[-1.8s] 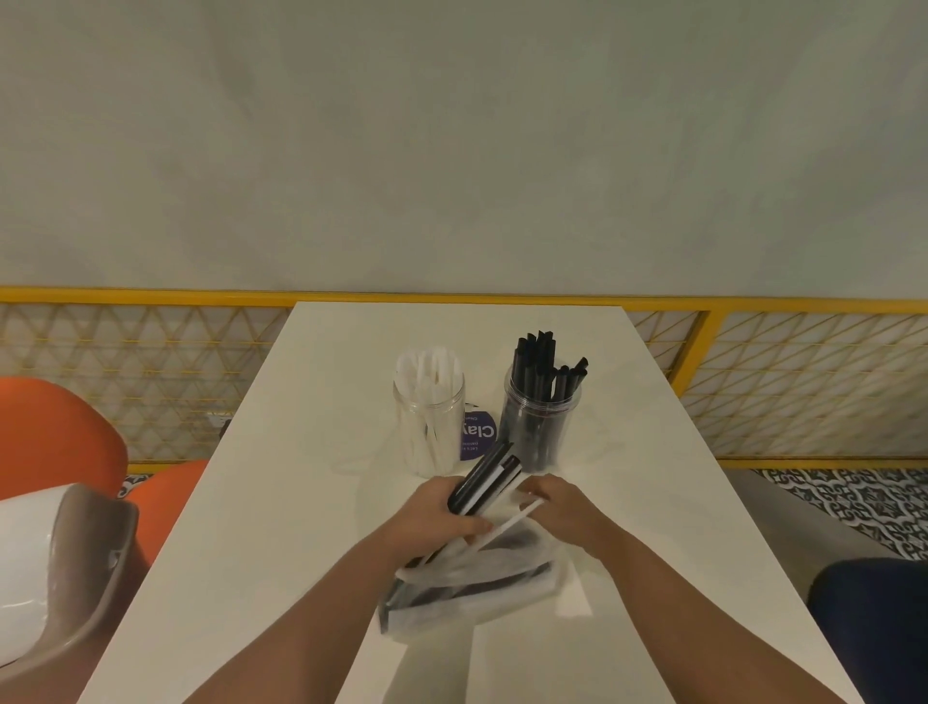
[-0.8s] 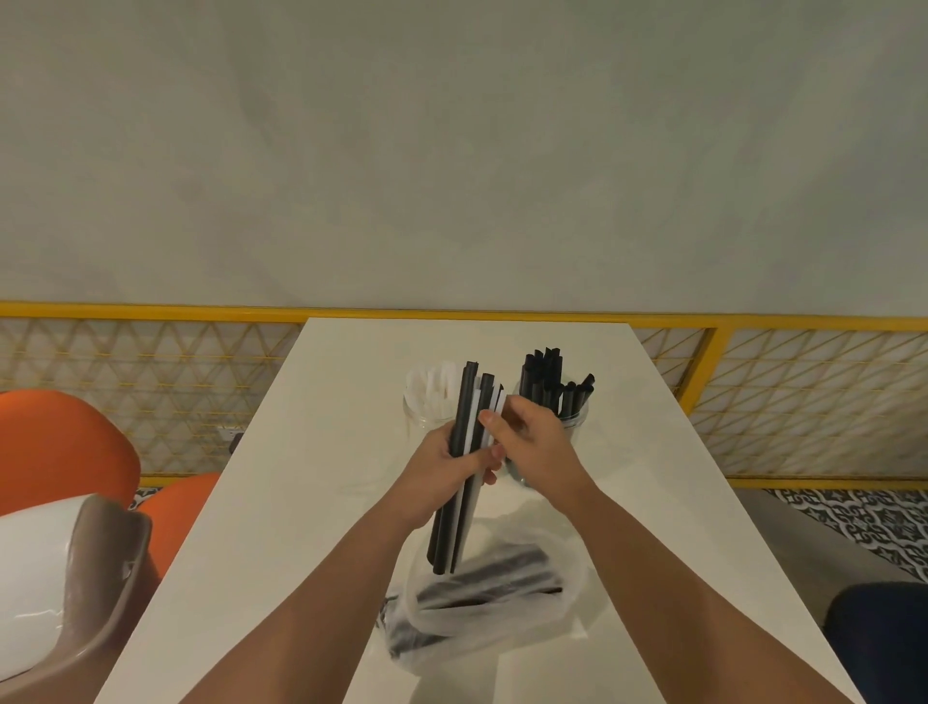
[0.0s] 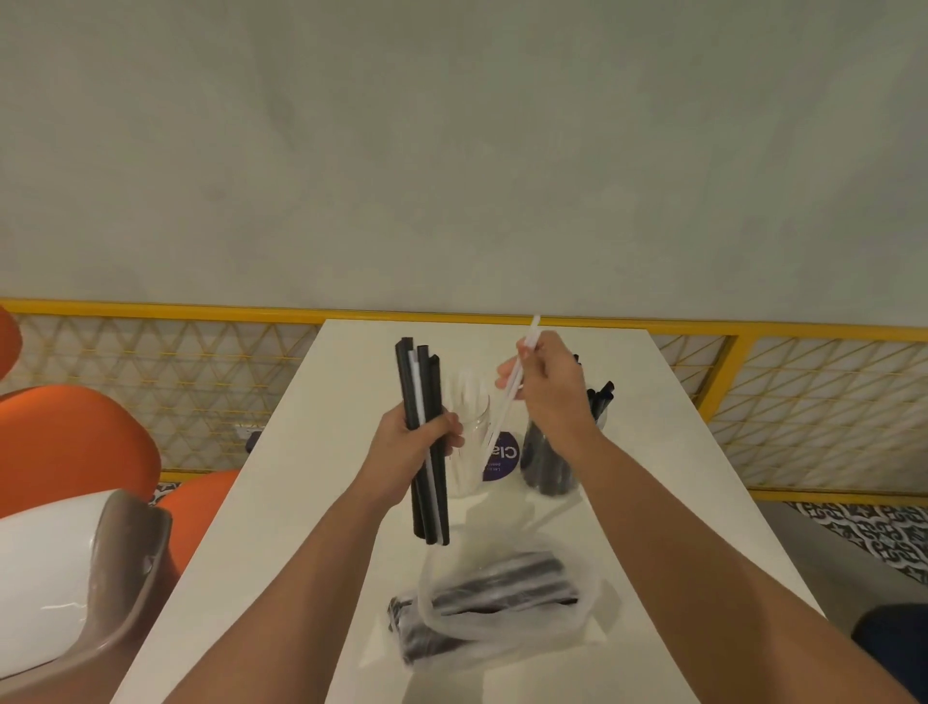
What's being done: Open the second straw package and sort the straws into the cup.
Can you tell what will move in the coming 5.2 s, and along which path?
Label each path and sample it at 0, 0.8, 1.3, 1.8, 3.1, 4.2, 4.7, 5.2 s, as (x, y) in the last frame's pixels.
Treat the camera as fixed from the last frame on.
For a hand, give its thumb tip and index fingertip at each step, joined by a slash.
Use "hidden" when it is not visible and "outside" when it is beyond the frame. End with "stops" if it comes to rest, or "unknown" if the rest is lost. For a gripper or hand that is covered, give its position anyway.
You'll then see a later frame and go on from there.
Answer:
bunch of black and white straws: (425, 441) (392, 425) (407, 428) (433, 440) (442, 439) (447, 434) (447, 444) (442, 445)
white straw: (510, 392) (500, 324) hidden hidden hidden hidden hidden hidden
left hand: (452, 420)/(452, 419) (416, 394)/(416, 395) (430, 393)/(433, 393) (453, 398)/(464, 393) (481, 407)/(474, 421) (479, 395)/(472, 414) (466, 389)/(488, 411) (455, 397)/(470, 413)
right hand: (527, 342)/(516, 348) (530, 290)/(519, 289) (463, 366)/(467, 349) (437, 367)/(439, 379) (645, 228)/(632, 228) (497, 344)/(504, 331) (456, 367)/(453, 384) (467, 364)/(467, 368)

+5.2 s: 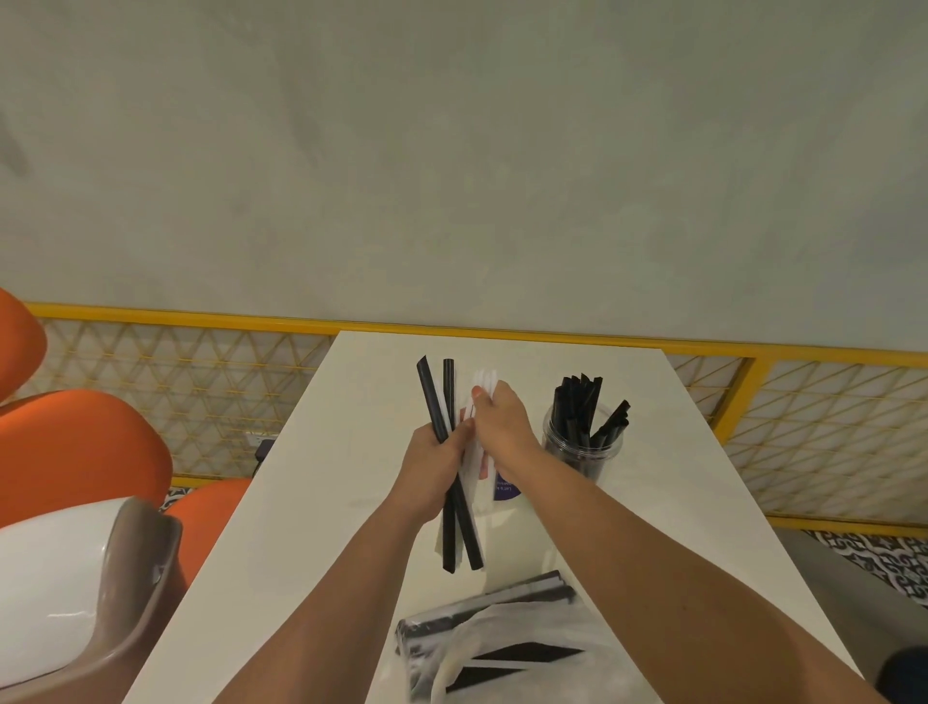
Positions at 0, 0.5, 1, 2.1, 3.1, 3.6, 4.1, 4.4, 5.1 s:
bunch of black and white straws: (455, 464) (408, 449) (404, 444) (454, 445) (476, 447) (463, 442) (457, 438) (458, 435) (488, 355)
few white straws: (476, 443) (503, 391) (481, 409) hidden hidden hidden hidden hidden hidden
few black straws: hidden hidden hidden hidden (575, 354) (648, 335) (601, 414) hidden hidden
left hand: (470, 416)/(484, 433) (421, 408)/(433, 416) (420, 398)/(428, 417) (472, 412)/(476, 411) (518, 408)/(510, 425) (493, 398)/(496, 427) (478, 388)/(478, 421) (484, 383)/(476, 415) (486, 383)/(472, 351)
right hand: (482, 383)/(482, 387) (529, 333)/(518, 334) (490, 360)/(487, 360) (444, 376)/(460, 364) (556, 282)/(550, 298) (643, 267)/(645, 281) (579, 379)/(592, 387) (548, 326)/(557, 314) (494, 308)/(480, 306)

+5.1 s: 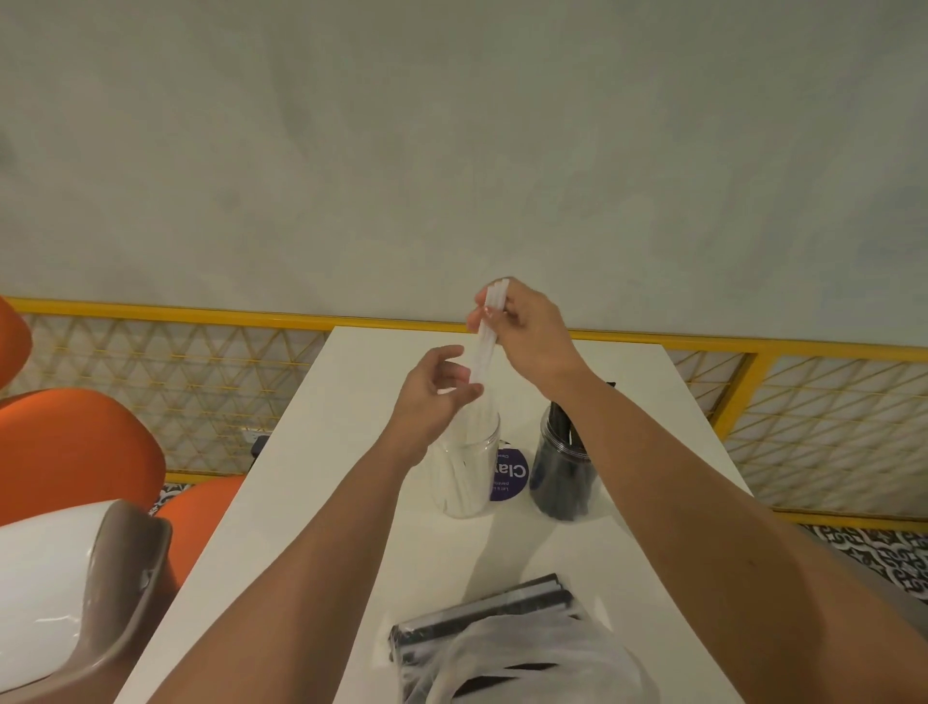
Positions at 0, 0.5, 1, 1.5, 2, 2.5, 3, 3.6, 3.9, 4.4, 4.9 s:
clear plastic bag of straws: (510, 647) (510, 647) (510, 647) (511, 655) (508, 614) (504, 597) (499, 596) (494, 598) (494, 599) (492, 621) (500, 635)
bunch of black and white straws: hidden hidden hidden hidden hidden (490, 582) (486, 589) (478, 589) (483, 584) (496, 564) (480, 520)
left hand: (481, 384)/(467, 350) (445, 416)/(440, 386) (451, 434)/(453, 413) (550, 546)/(525, 508) (477, 555)/(479, 515) (487, 564)/(480, 553) (505, 596)/(489, 551) (496, 589)/(484, 569) (488, 589)/(485, 574) (514, 588)/(513, 576) (515, 491)/(518, 498)
right hand: (489, 307)/(474, 304) (482, 375)/(470, 363) (470, 470)/(465, 451) (537, 567)/(530, 569) (540, 563)/(540, 574) (521, 544)/(532, 549) (545, 523)/(542, 534) (513, 587)/(522, 546) (553, 545)/(546, 551) (555, 574)/(559, 577) (532, 524)/(529, 493)

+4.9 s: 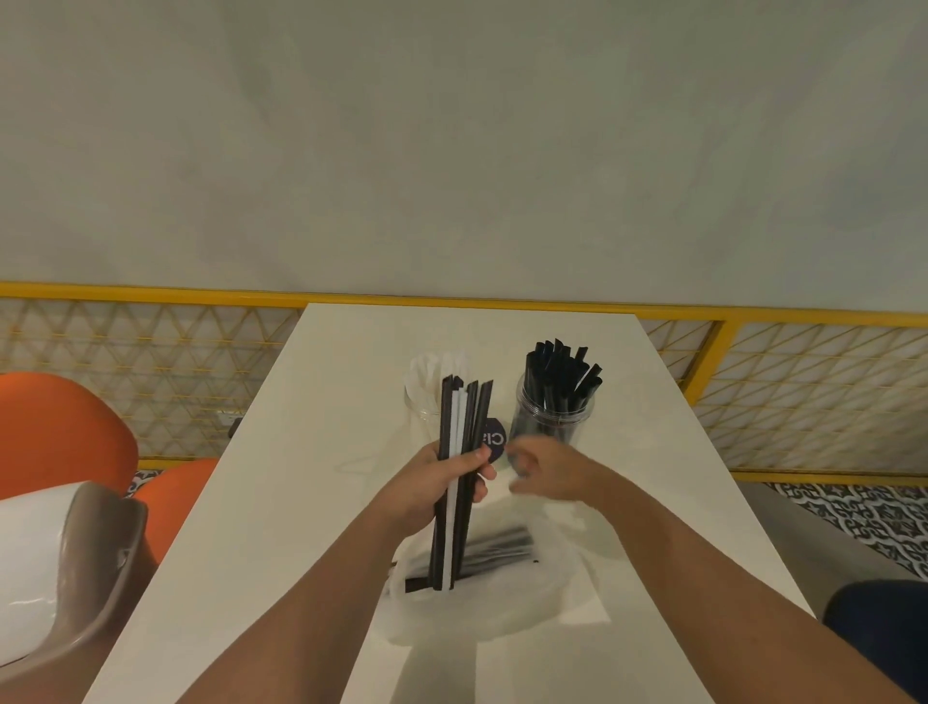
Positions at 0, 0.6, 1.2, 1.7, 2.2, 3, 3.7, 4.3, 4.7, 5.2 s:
bunch of black and white straws: (457, 482) (461, 453) (456, 436) (441, 442) (438, 434) (439, 424) (435, 433) (434, 438) (378, 426) (376, 423)
few black straws: hidden hidden (542, 411) (585, 309) (585, 335) hidden hidden hidden hidden hidden
few white straws: hidden hidden hidden hidden hidden hidden hidden hidden (474, 356) (464, 338)
left hand: (490, 453)/(494, 459) (487, 412)/(504, 420) (498, 408)/(492, 416) (487, 414)/(476, 421) (476, 393)/(467, 409) (476, 381)/(471, 397) (449, 373)/(473, 395) (445, 376)/(471, 390) (384, 376)/(401, 387) (381, 373)/(399, 384)
right hand: (508, 484)/(506, 456) (485, 353)/(485, 365) (479, 328)/(475, 348) (636, 219)/(625, 225) (598, 265)/(597, 267) (428, 352)/(440, 366) (439, 348)/(439, 368) (431, 353)/(428, 366) (492, 297)/(487, 288) (470, 295)/(467, 291)

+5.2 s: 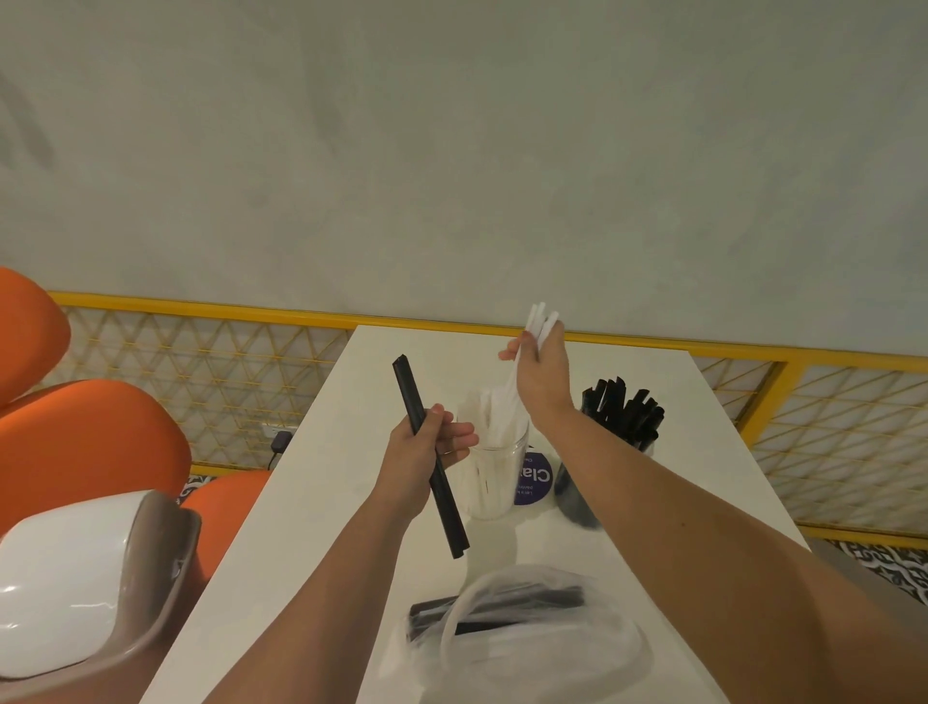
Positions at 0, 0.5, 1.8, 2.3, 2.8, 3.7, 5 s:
clear plastic bag of straws: (522, 636) (522, 636) (522, 636) (522, 636) (522, 636) (522, 636) (512, 602)
bunch of black and white straws: (431, 456) (441, 449) (662, 372) hidden hidden hidden hidden
left hand: (437, 405)/(455, 418) (455, 398)/(472, 409) (599, 441)/(572, 397) (620, 439)/(602, 390) (569, 398)/(572, 364) (492, 400)/(488, 383) (518, 614)/(520, 578)
right hand: (530, 332)/(526, 327) (474, 402)/(497, 379) (680, 321)/(685, 294) (605, 431)/(653, 382) (576, 375)/(605, 327) (492, 403)/(500, 381) (549, 617)/(537, 565)

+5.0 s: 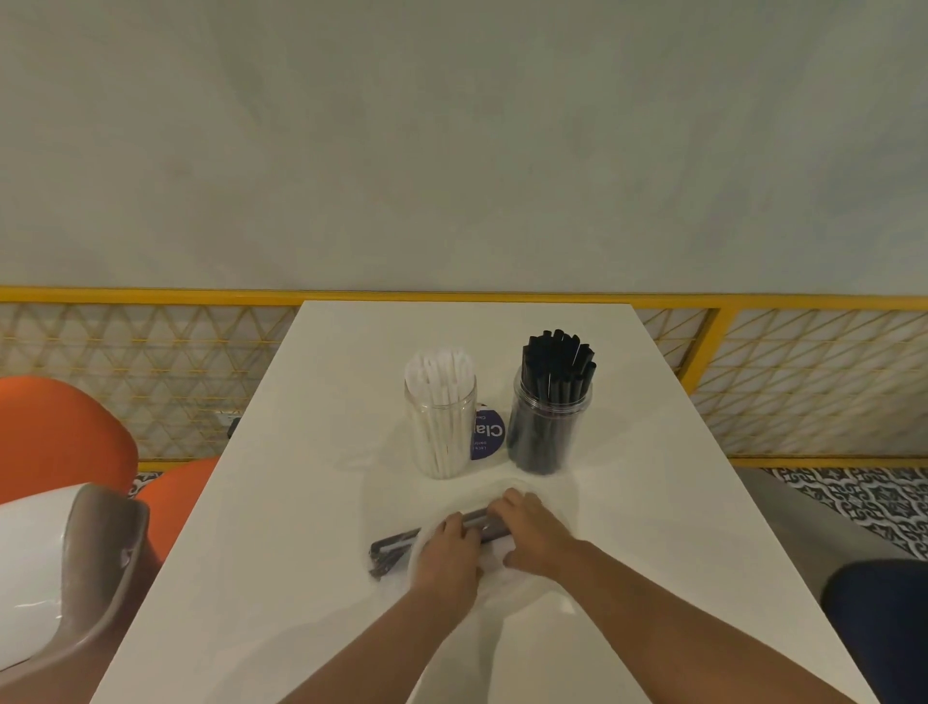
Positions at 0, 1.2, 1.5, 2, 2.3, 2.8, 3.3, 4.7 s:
clear plastic bag of straws: (471, 549) (463, 545) (467, 541) (469, 534) (463, 543) (461, 550) (456, 551) (472, 593)
bunch of black and white straws: hidden hidden hidden (455, 531) (457, 548) (458, 548) (447, 547) (456, 440)
left hand: (474, 557)/(475, 525) (482, 575)/(478, 526) (481, 552)/(471, 516) (496, 537)/(475, 497) (485, 547)/(472, 534) (480, 547)/(476, 532) (474, 539)/(466, 538) (485, 418)/(491, 424)
right hand: (503, 556)/(490, 512) (499, 482)/(496, 487) (497, 519)/(497, 498) (496, 484)/(496, 486) (503, 491)/(505, 492) (516, 490)/(518, 497) (501, 515)/(506, 513) (479, 395)/(472, 394)

